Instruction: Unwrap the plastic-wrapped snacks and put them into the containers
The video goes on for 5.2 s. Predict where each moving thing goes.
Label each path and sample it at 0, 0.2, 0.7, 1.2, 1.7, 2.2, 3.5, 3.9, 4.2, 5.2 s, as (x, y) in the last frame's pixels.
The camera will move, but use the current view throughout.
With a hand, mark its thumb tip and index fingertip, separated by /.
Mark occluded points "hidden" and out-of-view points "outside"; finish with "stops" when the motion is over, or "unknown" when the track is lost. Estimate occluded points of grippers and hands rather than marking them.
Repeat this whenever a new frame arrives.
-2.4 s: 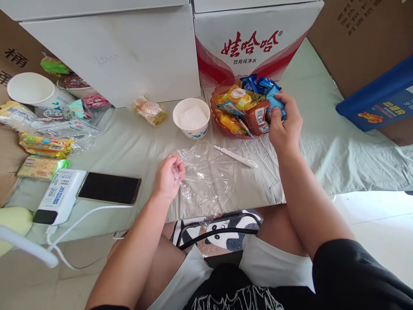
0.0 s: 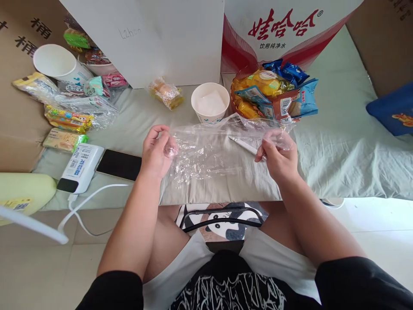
clear plastic wrap sheet: (216, 153) (217, 157) (227, 161) (236, 165) (220, 187) (218, 173) (224, 152) (221, 163) (224, 142) (236, 148)
left hand: (174, 129)/(167, 130) (190, 143)/(187, 140) (179, 139)/(171, 148) (182, 153)/(179, 140) (181, 137)/(198, 129) (213, 154)/(212, 152) (217, 160)/(213, 158) (202, 147)/(204, 159) (198, 143)/(189, 137) (210, 148)/(209, 155)
right hand: (263, 137)/(264, 141) (264, 135)/(263, 135) (292, 134)/(279, 149) (324, 135)/(282, 142) (220, 189)/(223, 187) (233, 154)/(234, 155) (230, 154)/(235, 154) (241, 148)/(236, 162) (238, 147)/(247, 139) (230, 149)/(241, 151)

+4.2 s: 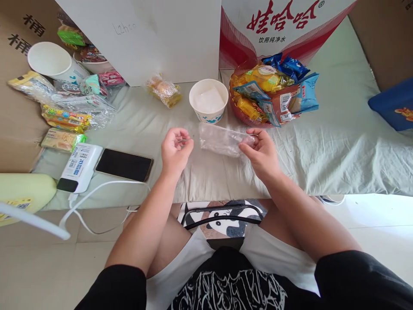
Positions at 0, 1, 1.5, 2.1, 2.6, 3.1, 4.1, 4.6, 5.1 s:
light blue snack packet: (307, 95) (307, 95) (307, 95) (307, 95) (307, 95) (307, 95) outside outside (390, 20)
clear plastic wrap sheet: (223, 140) (234, 146) hidden hidden hidden hidden hidden hidden hidden
short white paper cup: (208, 101) (208, 101) (208, 101) (208, 101) (208, 101) (208, 101) (347, 61) (359, 18) hidden
red basket of snacks: (261, 95) (261, 95) (261, 95) (261, 95) (261, 95) (265, 98) (376, 112) (365, 60) (355, 28)
left hand: (196, 141)/(187, 135) (209, 146)/(208, 153) (202, 152)/(202, 161) (194, 161)/(192, 171) (194, 154)/(191, 164) (194, 143)/(193, 130) (310, 82)/(320, 59) (282, 96)/(284, 94) (281, 99)/(282, 97)
right hand: (237, 145)/(246, 136) (228, 147)/(240, 149) (200, 110)/(199, 107) (182, 114)/(189, 106) (178, 113)/(178, 112) (277, 115)/(279, 121) (372, 147)/(368, 145) (374, 82)/(359, 90) (355, 36)/(337, 45)

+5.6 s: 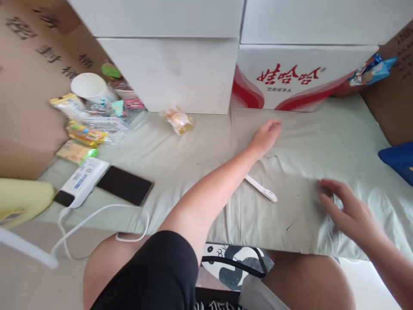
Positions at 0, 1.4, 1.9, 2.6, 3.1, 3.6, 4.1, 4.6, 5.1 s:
white square plastic container: (126, 92) (129, 89) (127, 87) (89, 79) (133, 107) (238, 89) (239, 128) stops
tall white paper cup: (90, 90) (90, 90) (90, 90) (90, 90) (90, 90) (90, 90) (90, 90) (62, 99) (296, 155)
heap of plastic-wrapped snacks: (115, 76) (123, 71) (122, 67) (79, 49) (113, 88) (139, 117) stops
right hand: (320, 193)/(319, 182) (129, 103)/(124, 98) (116, 88)/(121, 91) (88, 86)/(83, 83) (126, 101)/(133, 110) (225, 122)/(231, 127) (132, 137)/(126, 128) (83, 126)/(85, 127) (298, 174)/(301, 160)

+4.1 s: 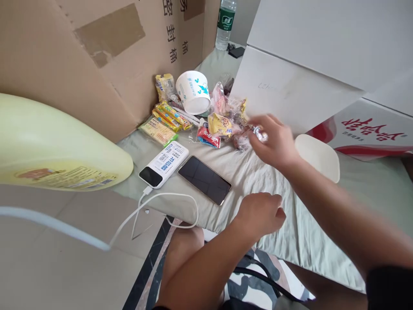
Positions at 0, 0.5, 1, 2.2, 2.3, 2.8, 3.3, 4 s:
tall white paper cup: (194, 91) (202, 80) (371, 179) stops
white utility knife: (317, 208) (317, 208) (317, 208) (397, 228) (402, 223) (334, 202) (300, 195) (330, 200)
red-brown snack packets: hidden hidden (261, 138) (298, 176) (302, 180) (311, 195) (316, 193) (322, 197)
clear plastic wrap sheet: hidden hidden (261, 138) (298, 174) (301, 178) (312, 194) (319, 191) (322, 193)
right hand: (250, 135)/(246, 125) (215, 111)/(219, 113) (380, 215)/(380, 203) (390, 224)/(386, 223) (398, 225)/(395, 225) (346, 211)/(332, 202) (318, 208)/(307, 197) (334, 207)/(333, 198)

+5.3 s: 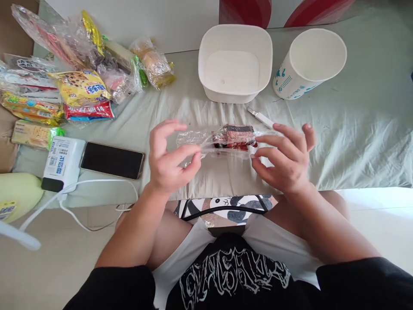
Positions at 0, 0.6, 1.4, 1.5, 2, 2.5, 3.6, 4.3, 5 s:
red-brown snack packets: (234, 139) (235, 145) (257, 139) (266, 138) (220, 80) (206, 86) (203, 81) stops
clear plastic wrap sheet: (216, 143) (222, 160) (213, 159) (213, 156) (214, 152) (191, 145) (224, 141) (215, 171) (238, 160)
left hand: (197, 151)/(195, 154) (211, 155)/(204, 134) (190, 128)/(185, 137) (185, 127)/(183, 134) (184, 133)/(182, 143) (195, 151)/(186, 162) (184, 116)/(177, 125) (176, 137)/(172, 134) (197, 149)/(191, 147)
right hand: (252, 154)/(254, 157) (249, 154)/(240, 139) (254, 149)/(252, 125) (271, 144)/(268, 117) (212, 76)/(218, 62) (208, 104)/(198, 78) (260, 138)/(265, 130) (233, 162)/(235, 153) (265, 129)/(272, 136)

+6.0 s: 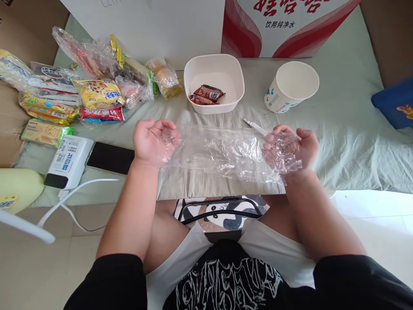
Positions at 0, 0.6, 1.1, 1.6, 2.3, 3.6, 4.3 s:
clear plastic wrap sheet: (227, 155) (250, 213) (237, 164) (230, 174) (222, 146) (236, 145) (312, 56)
left hand: (161, 114)/(168, 128) (199, 157)/(204, 140) (218, 167)/(226, 138) (211, 153)/(210, 160) (219, 147)/(213, 145) (239, 157)/(234, 150) (221, 143)/(221, 150)
right hand: (288, 125)/(276, 134) (243, 151)/(225, 156) (228, 151)/(237, 152) (250, 143)/(251, 146) (246, 143)/(241, 133) (234, 153)/(243, 156) (304, 83)/(313, 75)

